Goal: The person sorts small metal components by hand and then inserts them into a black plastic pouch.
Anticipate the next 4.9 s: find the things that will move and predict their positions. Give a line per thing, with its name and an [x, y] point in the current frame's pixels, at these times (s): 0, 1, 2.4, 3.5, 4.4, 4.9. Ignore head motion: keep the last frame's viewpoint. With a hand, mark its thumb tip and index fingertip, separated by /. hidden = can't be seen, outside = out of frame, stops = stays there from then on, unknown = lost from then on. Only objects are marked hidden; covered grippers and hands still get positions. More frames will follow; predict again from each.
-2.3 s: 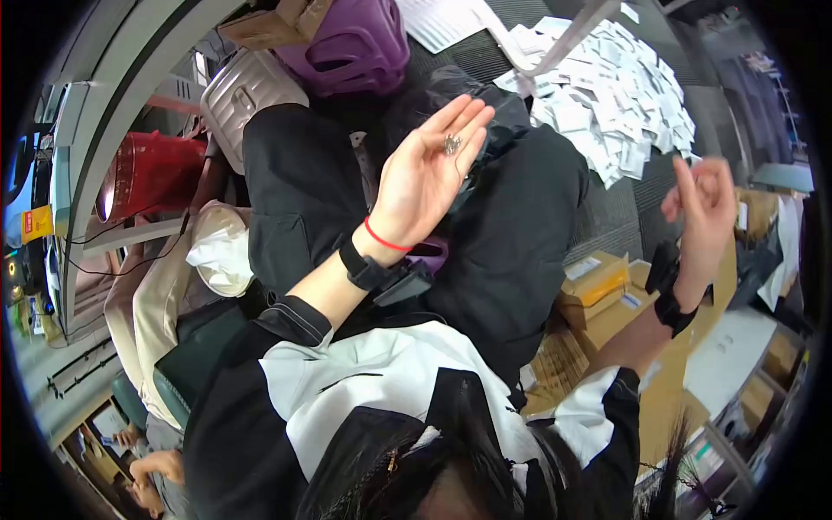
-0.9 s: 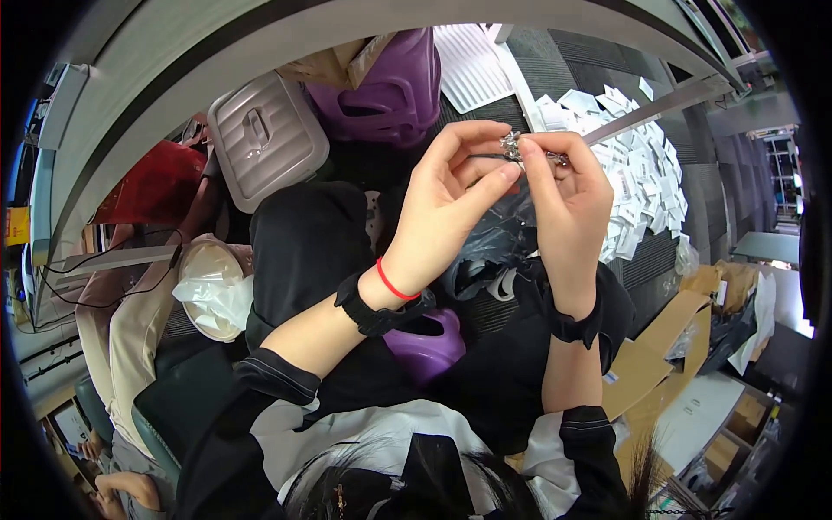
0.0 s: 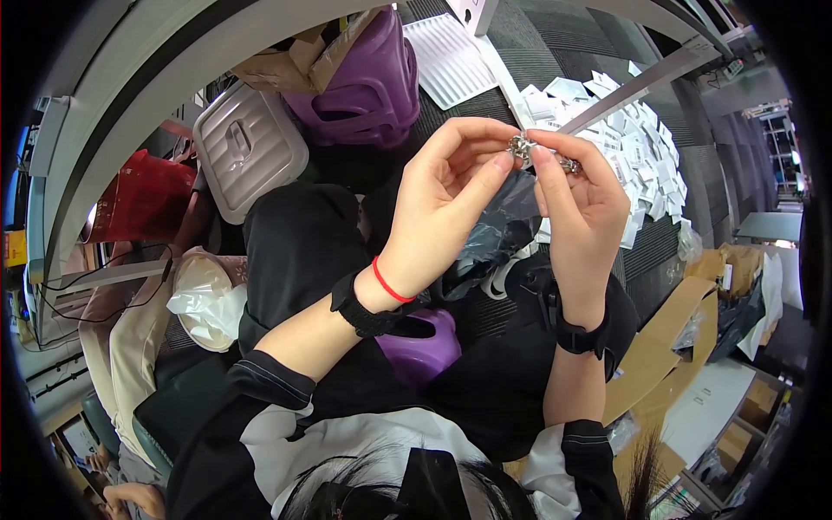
small silver metal component: [569, 165] [544, 158] hidden hidden [537, 203] [518, 273]
small silver metal component: [521, 148] [498, 139] hidden hidden hidden [461, 247]
left hand: [510, 161]/[510, 130] [476, 152]/[479, 122] [375, 145]/[390, 144] [373, 228]/[370, 226] [389, 182]/[396, 187] [455, 216]/[494, 191]
right hand: [535, 155]/[530, 135] [508, 142]/[505, 145] [485, 186]/[476, 173] [553, 212]/[553, 205] [546, 173]/[532, 173] [473, 269]/[466, 237]

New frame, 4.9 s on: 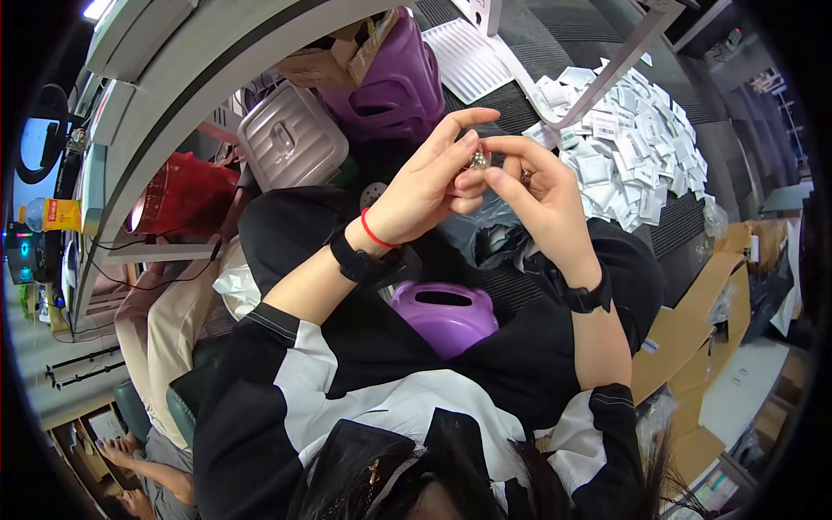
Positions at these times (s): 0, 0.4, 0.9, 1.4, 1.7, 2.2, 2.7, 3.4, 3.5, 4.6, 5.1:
small silver metal component: [526, 175] hidden hidden hidden hidden [483, 134] [478, 148] hidden hidden [490, 135] [489, 135]
small silver metal component: [480, 159] [478, 146] [468, 157] [463, 157] [424, 121] [412, 121] [428, 118] [441, 120] [439, 120] [430, 137] [442, 119]
small silver metal component: hidden hidden [452, 182] [441, 174] [436, 160] [428, 140] [439, 141] [444, 139] [443, 140] hidden hidden
left hand: [471, 129]/[500, 120] [461, 121]/[494, 105] [447, 137]/[485, 131] [466, 174]/[461, 137] [422, 125]/[438, 122] [406, 117]/[427, 115] [415, 114]/[445, 113] [427, 116]/[452, 116] [429, 117]/[456, 115] [448, 128]/[453, 124] [436, 122]/[447, 113]
right hand: [491, 173]/[482, 152] [491, 149]/[476, 136] [480, 153]/[470, 150] [472, 153]/[468, 156] [485, 147]/[467, 133] [474, 133]/[476, 116] [449, 152]/[449, 137] [455, 153]/[457, 141] [456, 153]/[457, 142] [486, 127]/[471, 121] [495, 124]/[496, 110]

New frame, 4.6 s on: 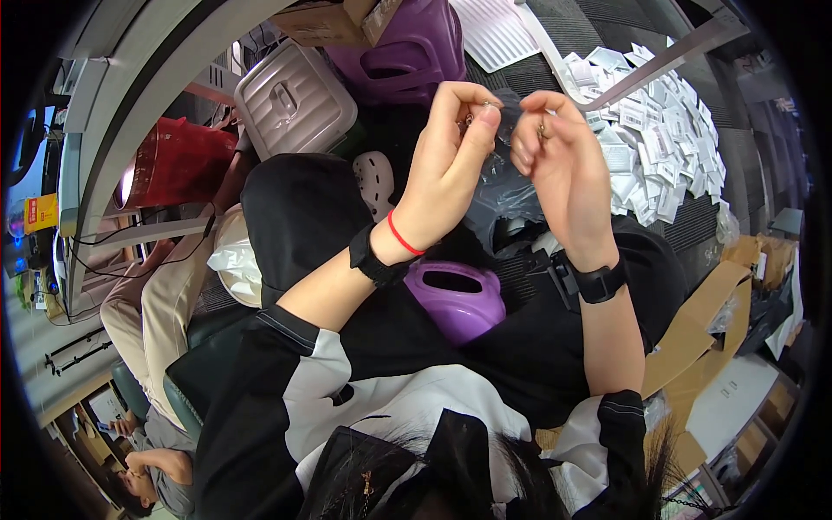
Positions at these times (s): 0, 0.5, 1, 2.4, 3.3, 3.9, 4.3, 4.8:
small silver metal component: [542, 130] [539, 128] [566, 144] [566, 153] [559, 168] [562, 178] [556, 198] [551, 204]
small silver metal component: [465, 122] [483, 101] [513, 134] hidden [503, 160] [512, 167] [501, 180] [500, 172]
left hand: [492, 115]/[495, 108] [476, 104]/[490, 94] [502, 122]/[517, 123] [516, 139]/[522, 124] [535, 170]/[536, 147] [540, 181]/[540, 158] [542, 203]/[530, 173] [538, 203]/[518, 172]
right hand: [540, 119]/[519, 109] [551, 118]/[548, 97] [575, 118]/[564, 118] [581, 127]/[556, 144] [563, 136]/[552, 125] [566, 142]/[543, 130] [555, 160]/[548, 156] [544, 167]/[548, 167]

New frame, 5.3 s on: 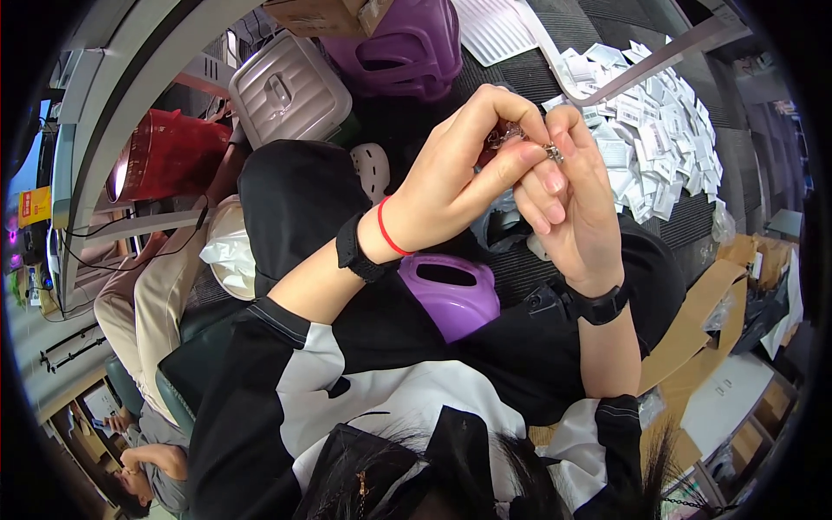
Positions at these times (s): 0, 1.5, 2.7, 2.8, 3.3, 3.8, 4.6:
small silver metal component: [554, 153] [510, 169] [536, 155] [536, 156] [560, 167] [580, 169] [538, 143]
small silver metal component: [502, 134] hidden [492, 142] [493, 142] [508, 149] [513, 149] [484, 140]
left hand: [523, 147]/[529, 128] [523, 176]/[545, 153] [511, 149]/[518, 139] [510, 148]/[516, 138] [519, 156]/[529, 147] [529, 159]/[531, 147] [508, 147]/[514, 140]
right hand: [568, 135]/[557, 133] [560, 160]/[552, 151] [560, 152]/[548, 134] [561, 152]/[546, 133] [566, 162]/[552, 141] [575, 163]/[560, 140] [539, 154]/[535, 134]

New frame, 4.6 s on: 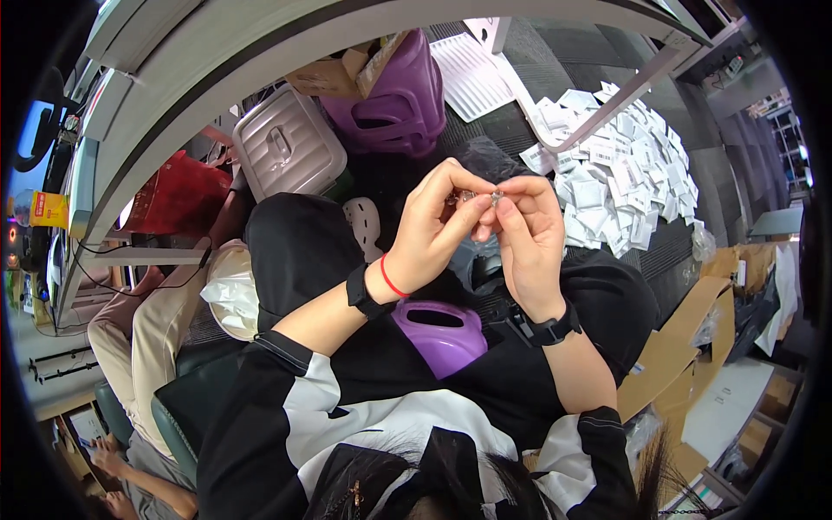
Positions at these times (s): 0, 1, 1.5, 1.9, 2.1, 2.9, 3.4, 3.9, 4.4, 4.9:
small silver metal component: [497, 196] outside hidden hidden hidden hidden hidden hidden hidden hidden
small silver metal component: [463, 196] [434, 175] [417, 164] [466, 174] [472, 175] [471, 184] [473, 187] [476, 180] [478, 173] [480, 167]
small silver metal component: hidden hidden [401, 172] [440, 185] hidden hidden hidden hidden hidden [443, 188]
left hand: [482, 200]/[486, 195] [405, 122]/[409, 113] [416, 172]/[418, 145] [460, 186]/[454, 163] [462, 180]/[463, 161] [462, 198]/[467, 176] [463, 199]/[466, 177] [462, 205]/[474, 190] [466, 200]/[476, 184] [444, 180]/[459, 159]
right hand: [505, 204]/[502, 189] outside [438, 180]/[434, 154] [472, 179]/[461, 157] [479, 177]/[466, 159] [479, 188]/[461, 170] [480, 191]/[469, 175] [485, 197]/[476, 187] [483, 190]/[470, 192] [485, 173]/[480, 175]

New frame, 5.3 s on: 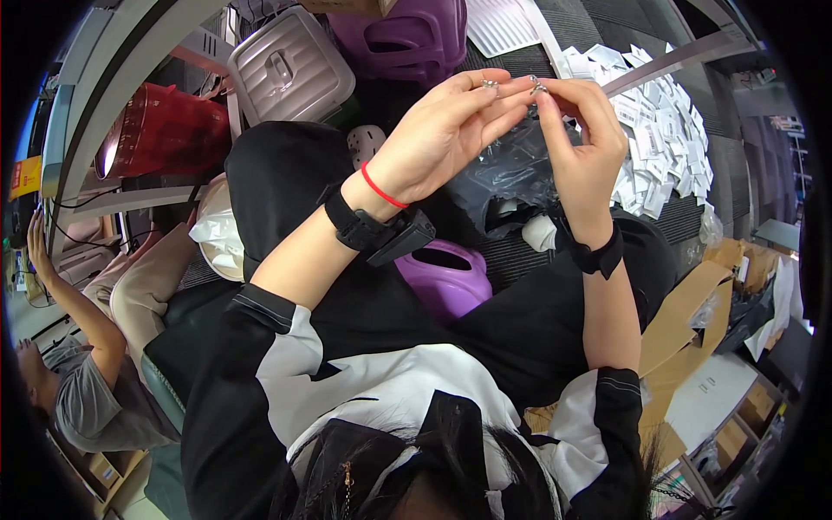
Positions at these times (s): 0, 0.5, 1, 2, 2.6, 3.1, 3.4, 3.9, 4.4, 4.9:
small silver metal component: [537, 87] [541, 86] [556, 90] [550, 93] [549, 93] [554, 101] [561, 108] stops
small silver metal component: [490, 84] [515, 86] [535, 95] [535, 98] [537, 99] [545, 108] [550, 111] stops
left hand: [490, 87]/[511, 78] [505, 92]/[522, 74] [521, 106]/[529, 78] [519, 99]/[533, 79] [517, 101]/[521, 86] [526, 109]/[528, 97] [533, 113]/[535, 101] [539, 118]/[544, 96] [539, 120]/[539, 101] [528, 112]/[533, 94]
right hand: [543, 97]/[545, 86] [541, 101]/[546, 81] [551, 112]/[555, 83] [552, 108]/[548, 88] [551, 106]/[547, 93] [561, 111]/[551, 109] [563, 116]/[554, 117] [563, 118]/[566, 120] stops

